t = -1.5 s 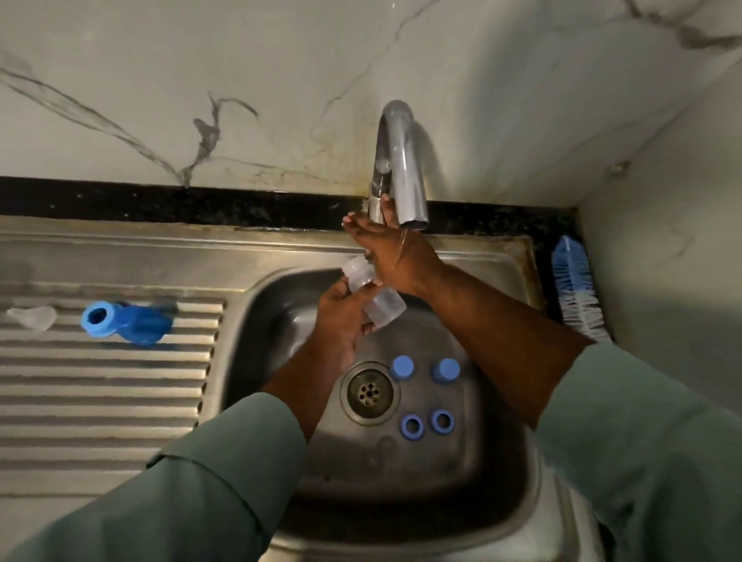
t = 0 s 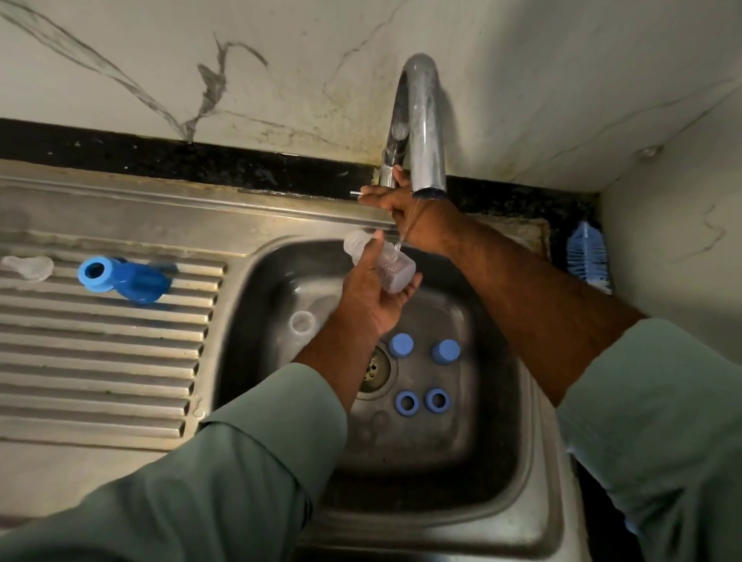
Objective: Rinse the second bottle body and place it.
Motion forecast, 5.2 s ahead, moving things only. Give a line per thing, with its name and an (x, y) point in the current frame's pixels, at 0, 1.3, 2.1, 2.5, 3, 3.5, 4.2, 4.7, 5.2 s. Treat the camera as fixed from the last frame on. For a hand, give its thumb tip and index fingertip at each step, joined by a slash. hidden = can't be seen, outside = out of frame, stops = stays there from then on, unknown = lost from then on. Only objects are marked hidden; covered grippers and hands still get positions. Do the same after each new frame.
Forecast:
clear plastic baby bottle body: (380, 261) (375, 244) (381, 238) (367, 254) (379, 285) (365, 270) (376, 283) (371, 262) (391, 262)
left hand: (385, 232)/(395, 244) (357, 232)/(381, 229) (369, 221)/(390, 238) (345, 230)/(370, 238) (366, 247)/(384, 260) (366, 247)/(368, 256) (371, 254)/(376, 267) (351, 247)/(363, 249) (376, 264)/(380, 243)
right hand: (393, 202)/(382, 182) (374, 221)/(367, 197) (387, 230)/(385, 208) (386, 227)/(373, 220) (379, 231)/(356, 237) (369, 249)/(362, 257) (381, 254)/(372, 249) (383, 254)/(377, 248) (411, 217)/(390, 241)

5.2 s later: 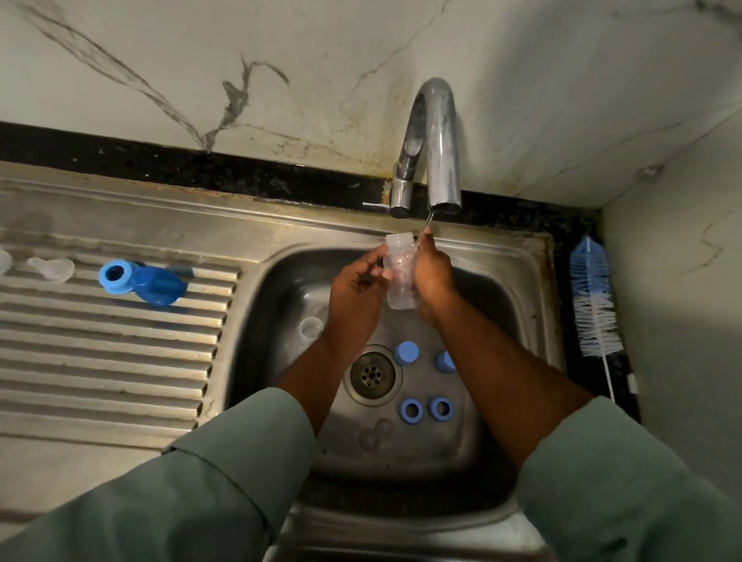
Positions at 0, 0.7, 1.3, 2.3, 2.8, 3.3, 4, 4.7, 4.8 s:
clear plastic baby bottle body: (401, 271) (383, 270) (376, 279) (377, 292) (405, 272) (403, 264) (391, 269) (398, 283) (392, 284)
left hand: (387, 273)/(391, 253) (358, 261)/(372, 269) (357, 290)/(336, 272) (362, 321)/(365, 284) (358, 199)/(365, 208) (366, 205)/(364, 211) (396, 303)/(397, 257) (410, 303)/(387, 272) (404, 306)/(388, 277)
right hand: (421, 228)/(400, 250) (381, 278)/(386, 243) (397, 273)/(399, 253) (394, 261)/(401, 250) (387, 279)/(398, 246) (388, 269)/(404, 234) (381, 272)/(391, 233) (391, 238)/(371, 199) (384, 226)/(367, 204)

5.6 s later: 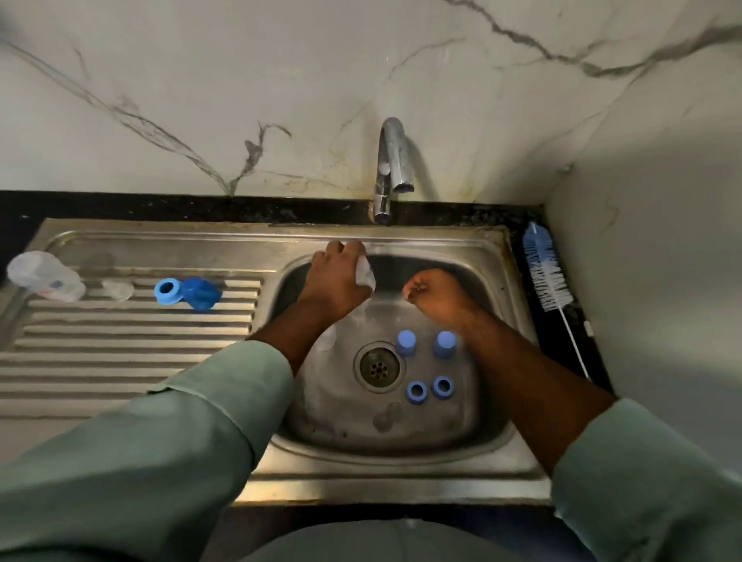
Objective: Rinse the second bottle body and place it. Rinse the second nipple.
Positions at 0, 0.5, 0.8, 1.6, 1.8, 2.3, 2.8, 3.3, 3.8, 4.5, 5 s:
clear plastic baby bottle body: (364, 275) (336, 316) (233, 329) outside outside outside (9, 319) (9, 319) hidden hidden hidden
clear silicone bottle nipple: (394, 410) (394, 410) (394, 410) hidden hidden hidden hidden hidden hidden (386, 370) (376, 284)
left hand: (372, 286)/(360, 247) (342, 345)/(336, 301) (263, 342)/(231, 271) outside outside (17, 335)/outside outside (246, 356)/(250, 341) (409, 427)/(397, 403) (394, 382)/(395, 367) (364, 269)/(380, 279)
right hand: (408, 295)/(405, 302) (389, 317)/(390, 295) (312, 329)/(318, 329) (46, 344)/(55, 344) (51, 335)/(60, 332) (53, 335)/(64, 328) (65, 342)/(78, 326) (268, 351)/(268, 348) (411, 384)/(408, 370) (421, 366)/(424, 359) (393, 237)/(394, 216)

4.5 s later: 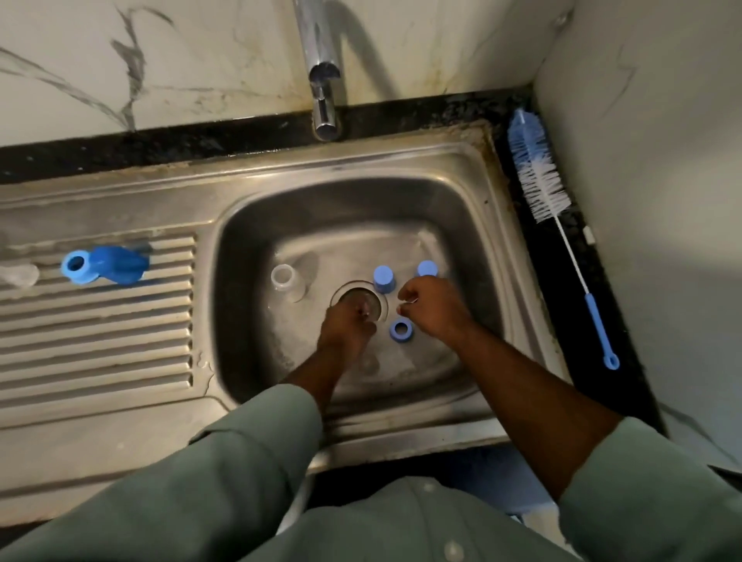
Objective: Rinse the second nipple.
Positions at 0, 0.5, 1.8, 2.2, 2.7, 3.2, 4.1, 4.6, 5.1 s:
clear silicone bottle nipple: (364, 313) (323, 209) (332, 190) (341, 186) (351, 186) (338, 185) stops
chrome faucet lever handle: (325, 114) (325, 114) (302, 136) stops
left hand: (371, 327)/(371, 310) (313, 203)/(335, 213) (326, 183)/(347, 199) (343, 190)/(351, 189) (357, 194)/(357, 192) (352, 205)/(354, 191) (343, 201)/(338, 190) (335, 202)/(346, 196) (344, 199)/(358, 197)
right hand: (399, 306)/(402, 297) (342, 155)/(341, 126) (339, 157)/(311, 135) (339, 158)/(314, 138) (336, 158)/(308, 132) (329, 156)/(306, 129) (331, 160)/(305, 127) (328, 156)/(302, 125) (327, 163)/(306, 133)

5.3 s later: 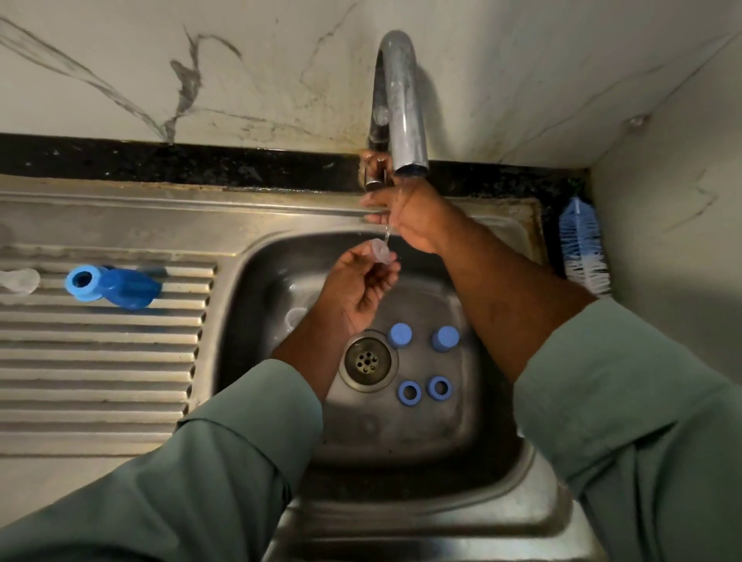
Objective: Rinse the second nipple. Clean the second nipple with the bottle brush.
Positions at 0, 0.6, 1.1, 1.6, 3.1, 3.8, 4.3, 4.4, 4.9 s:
clear silicone bottle nipple: (380, 251) (433, 305) (482, 325) (393, 289) (218, 308) (237, 309) (180, 281) (172, 268) (187, 267)
blue and white bottle brush: (589, 273) (589, 273) (595, 296) (513, 272) (392, 313) (399, 302) (340, 280) (326, 316) (339, 293)
left hand: (376, 255)/(386, 249) (434, 305)/(431, 300) (492, 339)/(482, 318) (386, 281)/(392, 281) (234, 316)/(262, 296) (243, 298)/(292, 297) (193, 271)/(237, 263) (206, 263)/(238, 256) (205, 259)/(243, 264)
right hand: (362, 206)/(357, 176) (526, 324)/(514, 336) (601, 395)/(620, 391) (569, 370)/(563, 368) (490, 422)/(483, 440) (530, 407)/(575, 484) (522, 400)/(527, 394) (509, 452)/(514, 476) (484, 432)/(497, 469)

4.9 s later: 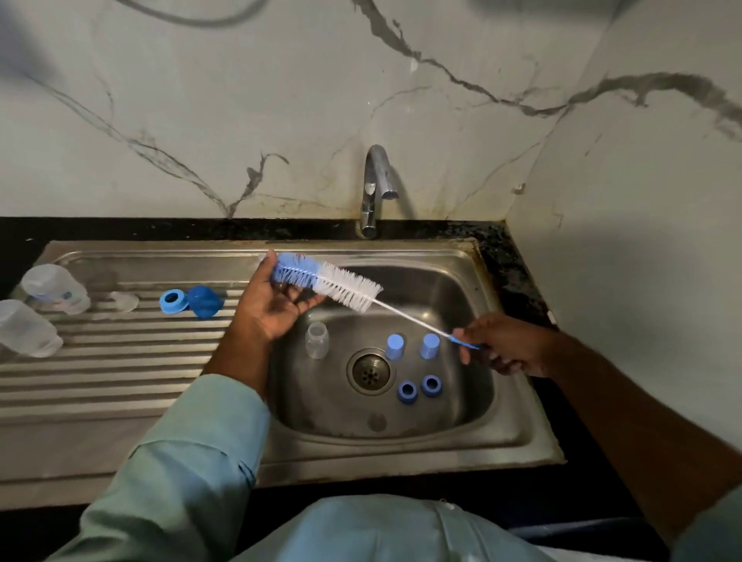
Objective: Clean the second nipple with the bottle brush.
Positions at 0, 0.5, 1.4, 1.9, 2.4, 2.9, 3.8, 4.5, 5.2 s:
clear silicone bottle nipple: (268, 260) (261, 256) (268, 261) (265, 249) (245, 237) (281, 280) hidden (345, 283) (317, 282)
blue and white bottle brush: (351, 290) (342, 289) (342, 268) (344, 273) (369, 272) (320, 286) (321, 268) (326, 267) (355, 241)
left hand: (280, 253)/(298, 260) (273, 249)/(295, 251) (277, 255)/(299, 260) (274, 242)/(300, 249) (255, 230)/(264, 231) (290, 269)/(316, 260) (317, 261)/(331, 251) (341, 275)/(356, 268) (326, 278)/(332, 271)
right hand: (449, 330)/(462, 360) (426, 337)/(436, 355) (426, 300)/(439, 324) (417, 312)/(428, 332) (432, 335)/(434, 358) (380, 354)/(357, 327) (386, 325)/(364, 314) (386, 331)/(373, 336) (397, 315)/(384, 318)

